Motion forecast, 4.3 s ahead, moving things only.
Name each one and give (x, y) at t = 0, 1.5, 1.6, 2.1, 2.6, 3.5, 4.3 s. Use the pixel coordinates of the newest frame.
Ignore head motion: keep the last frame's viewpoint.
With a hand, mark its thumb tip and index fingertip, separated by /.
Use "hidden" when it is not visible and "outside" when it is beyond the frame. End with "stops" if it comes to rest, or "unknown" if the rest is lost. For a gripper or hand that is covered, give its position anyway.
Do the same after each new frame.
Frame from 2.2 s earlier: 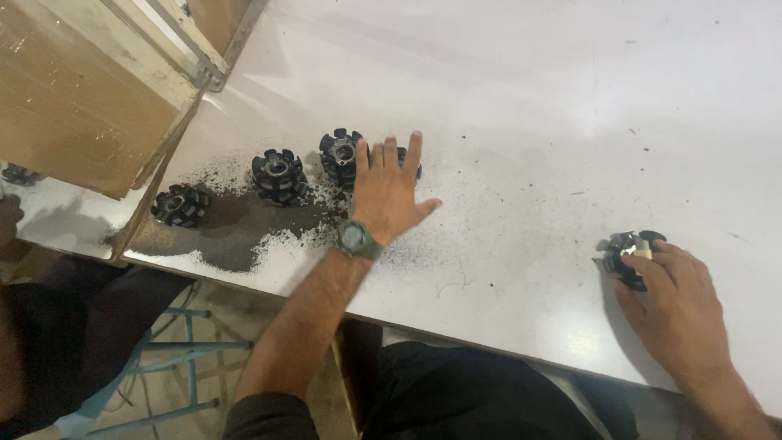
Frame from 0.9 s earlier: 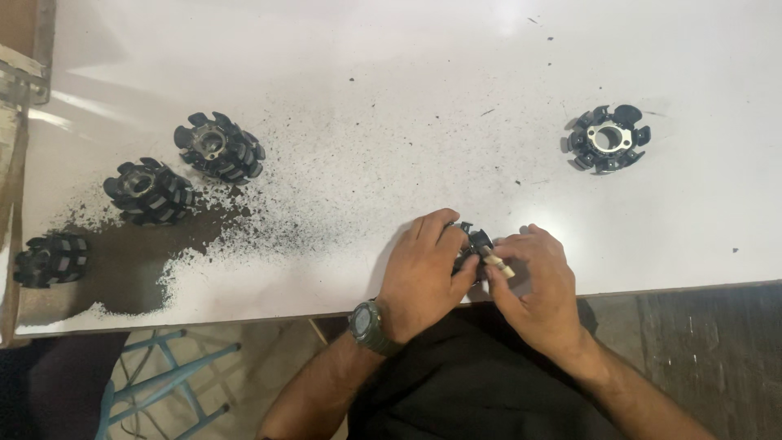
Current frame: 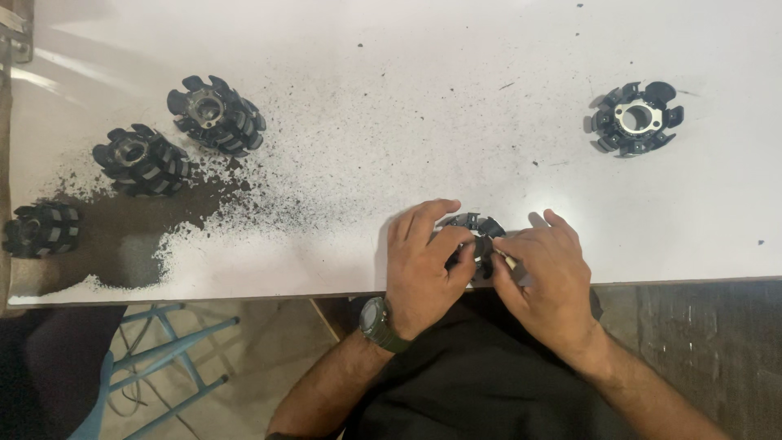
small blade with taped handle: (506, 258) (502, 261) (501, 261) (504, 260) (504, 261) (494, 238) (501, 262)
right hand: (496, 258)/(499, 242) (493, 259)/(495, 242) (492, 258)/(494, 241) (497, 260)/(503, 243) (496, 258)/(496, 246) (492, 242)/(497, 227) (487, 261)/(490, 244)

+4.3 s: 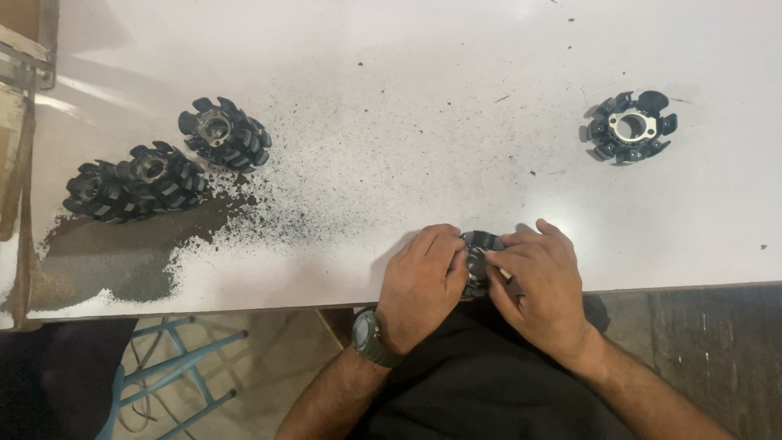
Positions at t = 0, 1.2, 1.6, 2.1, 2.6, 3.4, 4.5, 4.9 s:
small blade with taped handle: (502, 271) (606, 218) (658, 164) (599, 228) (533, 256) (506, 271) (509, 273) (504, 268)
black stator core: (475, 263) (558, 225) (621, 174) (636, 172) stops
black stator core: (216, 128) (216, 128) (278, 147) (348, 196) (477, 254) stops
left hand: (461, 254)/(458, 245) (352, 189)/(287, 143) (311, 173)/(275, 114) (394, 227)/(334, 130) (488, 275)/(486, 240) (470, 257)/(469, 249) (475, 255)/(470, 252) (467, 252)/(458, 250)
right hand: (489, 270)/(491, 254) (595, 220)/(603, 215) (657, 183)/(667, 175) (593, 231)/(613, 220) (527, 261)/(539, 245) (493, 268)/(501, 254) stops

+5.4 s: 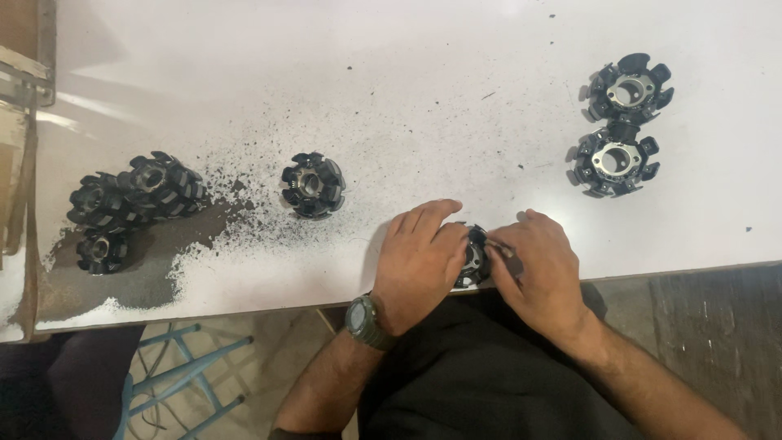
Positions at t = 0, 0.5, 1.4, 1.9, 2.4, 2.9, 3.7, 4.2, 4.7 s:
small blade with taped handle: (500, 247) (500, 243) (495, 268) (589, 223) (605, 187) (503, 240) (491, 252) (497, 251) (491, 254)
black stator core: (466, 257) (468, 257) (471, 256) (550, 217) (576, 187) stops
black stator core: (312, 183) (312, 183) (312, 183) (312, 183) (438, 231) (458, 238) stops
left hand: (461, 247)/(462, 233) (463, 255)/(466, 238) (457, 260)/(453, 248) (368, 214)/(310, 171) (470, 259)/(437, 187) (467, 249)/(457, 232) (465, 246)/(460, 238) (460, 242)/(453, 238) (463, 253)/(460, 243)
right hand: (490, 249)/(492, 236) (490, 247)/(492, 232) (483, 264)/(484, 251) (566, 215)/(575, 203) (595, 190)/(607, 175) (498, 246)/(504, 231) (484, 253)/(482, 238) (485, 249)/(488, 236) (482, 253)/(480, 237)

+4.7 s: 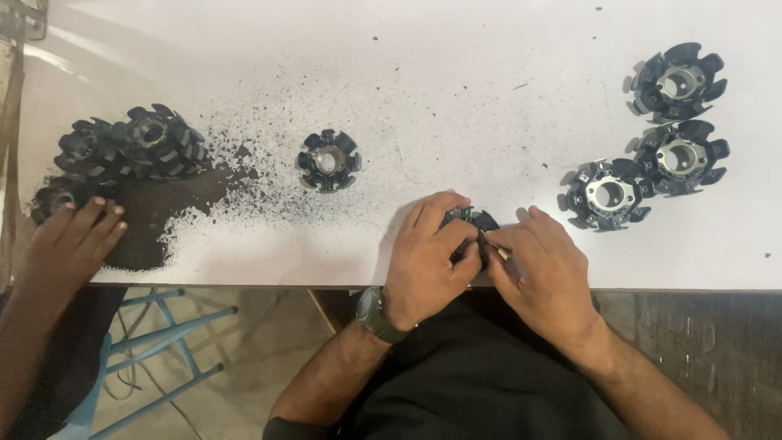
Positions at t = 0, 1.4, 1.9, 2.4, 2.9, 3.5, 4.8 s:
small blade with taped handle: (501, 252) (503, 249) (504, 243) (514, 228) (500, 237) (499, 251) (503, 250)
left hand: (472, 248)/(471, 237) (468, 236)/(465, 224) (466, 232)/(464, 223) (462, 236)/(453, 206) (456, 249)/(461, 233) (458, 237)/(455, 226) (467, 246)/(468, 228)
right hand: (491, 250)/(493, 234) (490, 249)/(493, 235) (495, 239)/(495, 227) (506, 230)/(512, 218) (490, 236)/(498, 222) (488, 251)/(491, 237) (493, 249)/(499, 236)

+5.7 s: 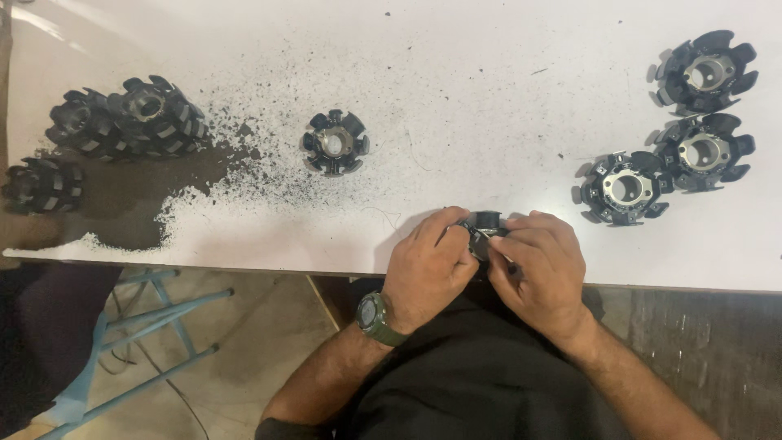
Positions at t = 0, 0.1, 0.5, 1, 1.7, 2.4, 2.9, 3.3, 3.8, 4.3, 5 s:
small blade with taped handle: (505, 258) (506, 256) (578, 223) (667, 181) (520, 242) (516, 238) (511, 250) (509, 253) (510, 253) (524, 248) (509, 249)
black stator core: (481, 241) (481, 240) (545, 235) (642, 195) (667, 198) stops
black stator core: (335, 142) (335, 142) (335, 142) (441, 210) (474, 239) (477, 238) (476, 240) (480, 239) (481, 237) (479, 241) (482, 245)
left hand: (464, 247)/(464, 233) (465, 247)/(465, 232) (414, 201)/(372, 161) (475, 232)/(435, 171) (456, 229)/(446, 215) (479, 257)/(480, 234) (479, 239)/(480, 224) (484, 245)/(481, 231) (477, 238)/(471, 233) (467, 234)/(462, 209) (470, 233)/(471, 219)
right hand: (492, 249)/(498, 240) (492, 246)/(499, 237) (563, 224)/(574, 215) (660, 189)/(677, 187) (510, 244)/(522, 232) (505, 243)/(516, 228) (502, 249)/(507, 235) (502, 251)/(506, 238) (499, 252)/(507, 239) (511, 246)/(520, 235) (495, 247)/(505, 234)

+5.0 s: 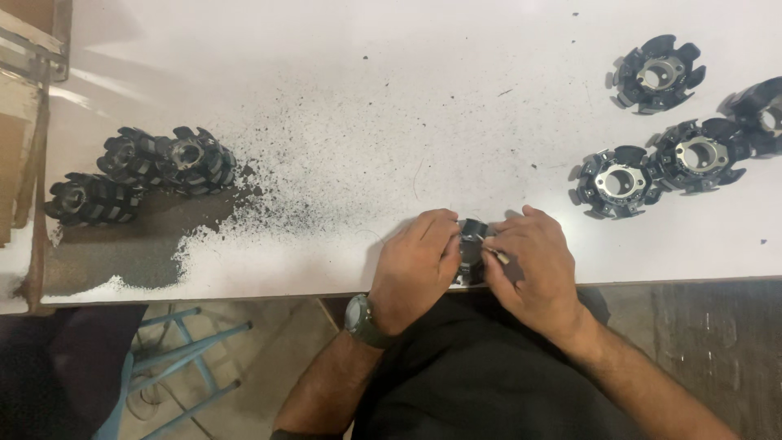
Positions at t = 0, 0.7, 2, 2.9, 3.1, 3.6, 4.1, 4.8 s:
small blade with taped handle: (497, 253) (492, 260) (631, 187) (524, 256) (513, 255) (513, 253) (509, 271) (504, 265)
black stator core: (468, 251) (468, 252) (599, 195) (613, 183) stops
black stator core: (188, 154) (188, 154) (250, 173) (472, 257) (470, 257) (471, 255) stops
left hand: (458, 241)/(457, 228) (452, 250)/(451, 239) (285, 182)/(220, 144) (499, 278)/(474, 252) (472, 252)/(463, 250) (485, 261)/(475, 241) (470, 256)/(468, 245) (472, 253)/(467, 247)
right hand: (485, 253)/(491, 239) (481, 259)/(482, 245) (628, 196)/(639, 196) (519, 258)/(530, 247) (504, 255)/(511, 243) (505, 253)/(512, 239) (495, 267)/(501, 253) (496, 266)/(501, 251)

